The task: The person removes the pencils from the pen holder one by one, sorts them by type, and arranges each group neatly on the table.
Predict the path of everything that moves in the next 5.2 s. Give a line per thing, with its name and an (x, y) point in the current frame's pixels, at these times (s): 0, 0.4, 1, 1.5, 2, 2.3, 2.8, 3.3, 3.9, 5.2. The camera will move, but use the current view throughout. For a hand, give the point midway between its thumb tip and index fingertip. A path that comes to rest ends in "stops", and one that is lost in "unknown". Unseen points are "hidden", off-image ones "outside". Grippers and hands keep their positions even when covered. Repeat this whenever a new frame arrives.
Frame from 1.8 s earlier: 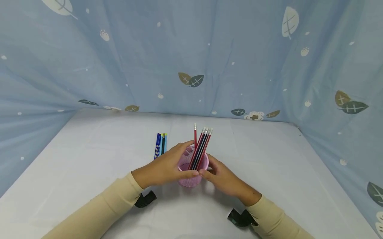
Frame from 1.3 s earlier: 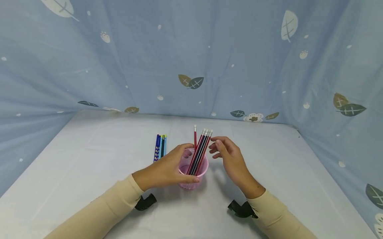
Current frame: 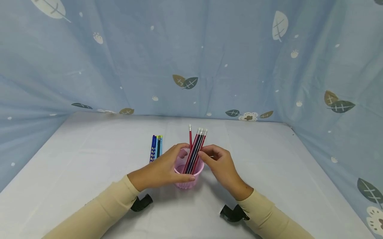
red pencil with eraser: (198, 153) (199, 153) (201, 151) (212, 143) (224, 139) (222, 142) (219, 147) (212, 156) (212, 163) (211, 170)
right hand: (197, 153) (197, 153) (201, 150) (214, 140) (226, 131) (225, 131) (219, 136) (211, 146) (209, 153) (207, 157)

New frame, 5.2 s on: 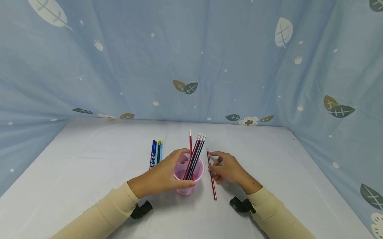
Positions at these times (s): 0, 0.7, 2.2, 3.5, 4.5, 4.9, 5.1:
dark striped pencil with eraser: (197, 159) (197, 159) (199, 159) (213, 151) (219, 154) (216, 161) (216, 165)
right hand: (207, 161) (201, 155) (198, 160) (215, 146) (218, 140) (213, 148) (212, 151)

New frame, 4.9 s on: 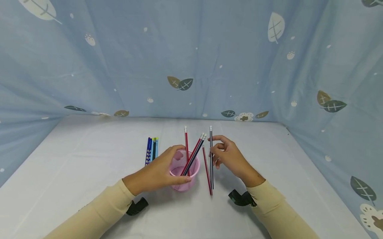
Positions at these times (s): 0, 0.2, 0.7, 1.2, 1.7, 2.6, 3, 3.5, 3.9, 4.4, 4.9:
dark striped pencil with eraser: (212, 157) (211, 161) (211, 167) (210, 171) stops
right hand: (208, 144) (207, 148) (206, 154) (205, 157) (204, 158) (202, 150) (198, 151) (195, 155) (194, 156) (194, 159) (194, 160)

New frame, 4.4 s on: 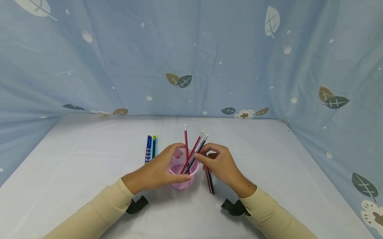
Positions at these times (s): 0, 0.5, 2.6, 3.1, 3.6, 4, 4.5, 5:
dark striped pencil with eraser: (196, 155) (196, 156) (201, 148) (212, 140) (220, 137) (226, 138) (223, 140) (216, 144)
right hand: (194, 157) (194, 159) (202, 148) (213, 138) (222, 133) (227, 131) (222, 130) (213, 133)

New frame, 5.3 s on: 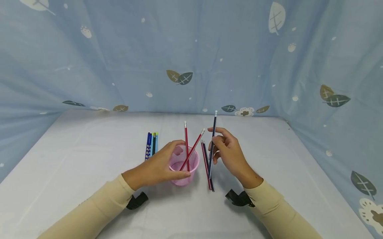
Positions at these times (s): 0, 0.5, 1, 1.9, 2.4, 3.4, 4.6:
dark striped pencil with eraser: (212, 145) (210, 148) (209, 151) (210, 156) (212, 160) (212, 165) (210, 167)
right hand: (210, 133) (206, 137) (205, 139) (205, 145) (207, 150) (207, 155) (202, 148)

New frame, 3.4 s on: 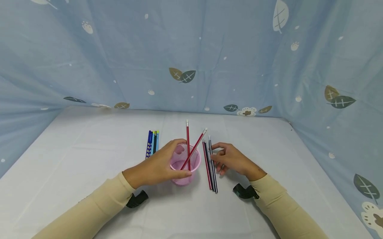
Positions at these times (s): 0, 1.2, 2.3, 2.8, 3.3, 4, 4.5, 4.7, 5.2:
red pencil with eraser: (193, 149) (193, 149) (193, 149) (198, 153) (199, 152) (210, 143) (224, 140) (223, 142) (215, 154)
right hand: (208, 155) (204, 148) (194, 151) (196, 153) (199, 150) (214, 138) (228, 129) (224, 129) (212, 139)

